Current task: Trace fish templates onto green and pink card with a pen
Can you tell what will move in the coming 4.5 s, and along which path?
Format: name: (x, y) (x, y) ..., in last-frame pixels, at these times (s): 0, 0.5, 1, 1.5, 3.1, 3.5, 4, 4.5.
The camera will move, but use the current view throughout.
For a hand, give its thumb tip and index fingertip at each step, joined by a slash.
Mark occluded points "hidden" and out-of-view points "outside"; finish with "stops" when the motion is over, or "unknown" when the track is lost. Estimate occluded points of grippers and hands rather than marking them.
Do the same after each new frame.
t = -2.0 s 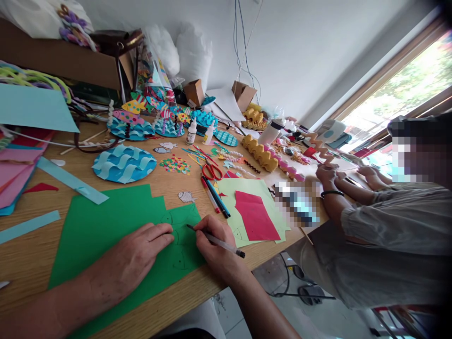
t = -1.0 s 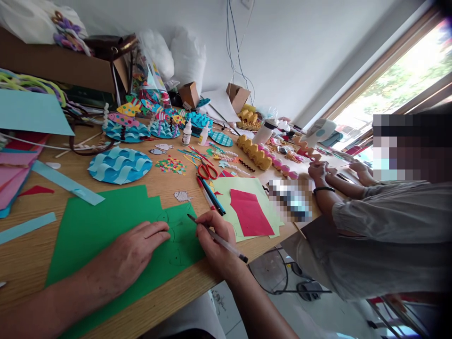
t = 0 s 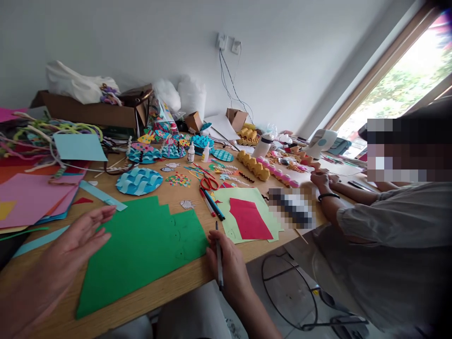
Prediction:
green card sheet: (141, 250) (141, 250) (147, 246) (147, 241) (193, 260) (245, 214) stops
grey pen with black end: (219, 256) (213, 246) (210, 253) (205, 258) (282, 289) (297, 242) (285, 228) (240, 228)
left hand: (112, 225)/(113, 211) (80, 245)/(89, 225) (114, 289)/(127, 255) (131, 274)/(141, 246) (143, 255)/(147, 231) (216, 204)/(220, 188) (214, 199)/(219, 192) (93, 188)/(103, 177)
right hand: (211, 248)/(209, 235) (206, 240)/(204, 230) (195, 263)/(201, 235) (202, 260)/(196, 237) (261, 271)/(261, 267) (286, 228)/(285, 220) (280, 218)/(280, 213) (230, 217)/(226, 212)

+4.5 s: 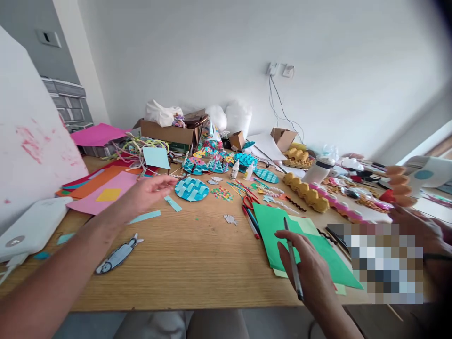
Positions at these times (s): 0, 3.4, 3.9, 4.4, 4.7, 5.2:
grey pen with black end: (293, 259) hidden hidden (284, 286) (256, 276) (242, 261)
light pink card sheet: (109, 193) (110, 166) (101, 154) (156, 206) (201, 250) (208, 270)
left hand: (175, 189)/(177, 182) (97, 161)/(94, 155) (67, 134)/(63, 143) unknown

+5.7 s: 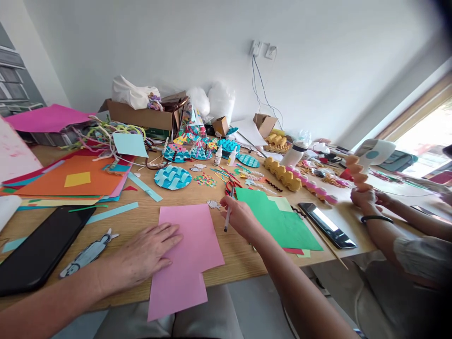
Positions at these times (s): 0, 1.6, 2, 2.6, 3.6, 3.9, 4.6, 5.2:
grey pen with black end: (229, 211) (213, 259) (211, 250) (208, 248) (204, 276) (203, 276) (199, 274) (199, 275)
light pink card sheet: (184, 256) (180, 253) (181, 246) (185, 240) stops
pale blue fish template: (86, 255) (94, 241) (129, 243) (180, 247) (174, 274) stops
left hand: (166, 258)/(183, 239) (88, 237)/(111, 229) unknown
right hand: (224, 213)/(219, 207) (201, 275)/(196, 253) (201, 262)/(196, 245) (196, 250)/(192, 240) (195, 273)/(188, 270) (196, 273)/(189, 271) (194, 272)/(183, 269) (196, 271)/(183, 268)

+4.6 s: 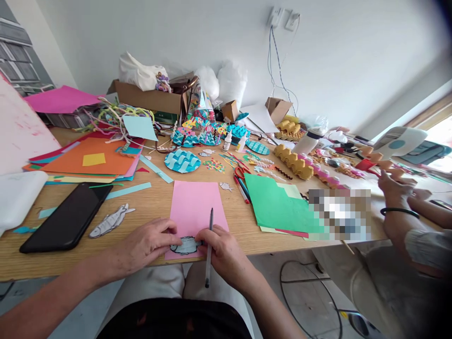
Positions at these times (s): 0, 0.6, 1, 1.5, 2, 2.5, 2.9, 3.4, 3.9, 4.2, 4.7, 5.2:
grey pen with black end: (209, 248) (208, 249) (209, 250) (208, 250) (208, 250) (208, 250) (208, 249) (239, 246) (227, 248) (222, 247) (219, 250) (219, 250)
left hand: (168, 241)/(182, 247) (174, 239)/(182, 243) (175, 239)/(185, 244) (178, 240)/(185, 246) (179, 241)/(188, 243) (177, 239)/(186, 246) (172, 238)/(185, 247) (182, 242)/(189, 247) (184, 244)/(188, 248) (183, 244)/(189, 251) (184, 243)/(191, 252) (188, 245)/(195, 253)
right hand: (204, 246)/(194, 242) (206, 245)/(194, 242) (206, 246)/(195, 244) (207, 247)/(194, 245) (207, 247)/(195, 245) (205, 247)/(195, 246) (204, 246)/(194, 245) (220, 238)/(206, 246) (204, 253)/(203, 255) (203, 255)/(200, 256) stops

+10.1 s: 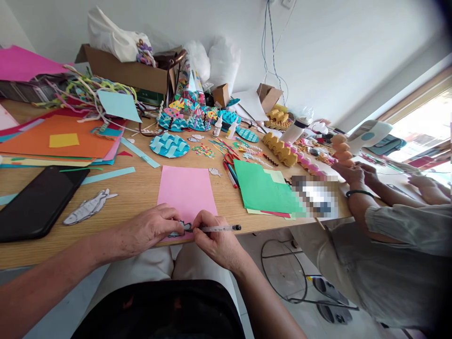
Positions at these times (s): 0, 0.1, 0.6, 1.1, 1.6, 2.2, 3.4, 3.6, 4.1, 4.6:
grey pen with black end: (213, 229) (215, 228) (218, 228) (219, 225) (218, 222) (214, 220) (210, 219) (210, 220) (210, 225) (208, 224)
left hand: (182, 234)/(182, 238) (182, 234)/(182, 238) (179, 231)/(187, 235) (178, 229)/(188, 234) (180, 230)/(188, 233) (179, 229)/(187, 233) (174, 228)/(184, 232) (172, 226)/(181, 235) (175, 228)/(184, 232) (177, 227)/(183, 233)
right hand: (197, 231)/(195, 234) (198, 232)/(196, 234) (200, 231)/(199, 234) (203, 229)/(200, 232) (202, 225)/(201, 228) (199, 221)/(198, 224) (196, 224)/(193, 226) stops

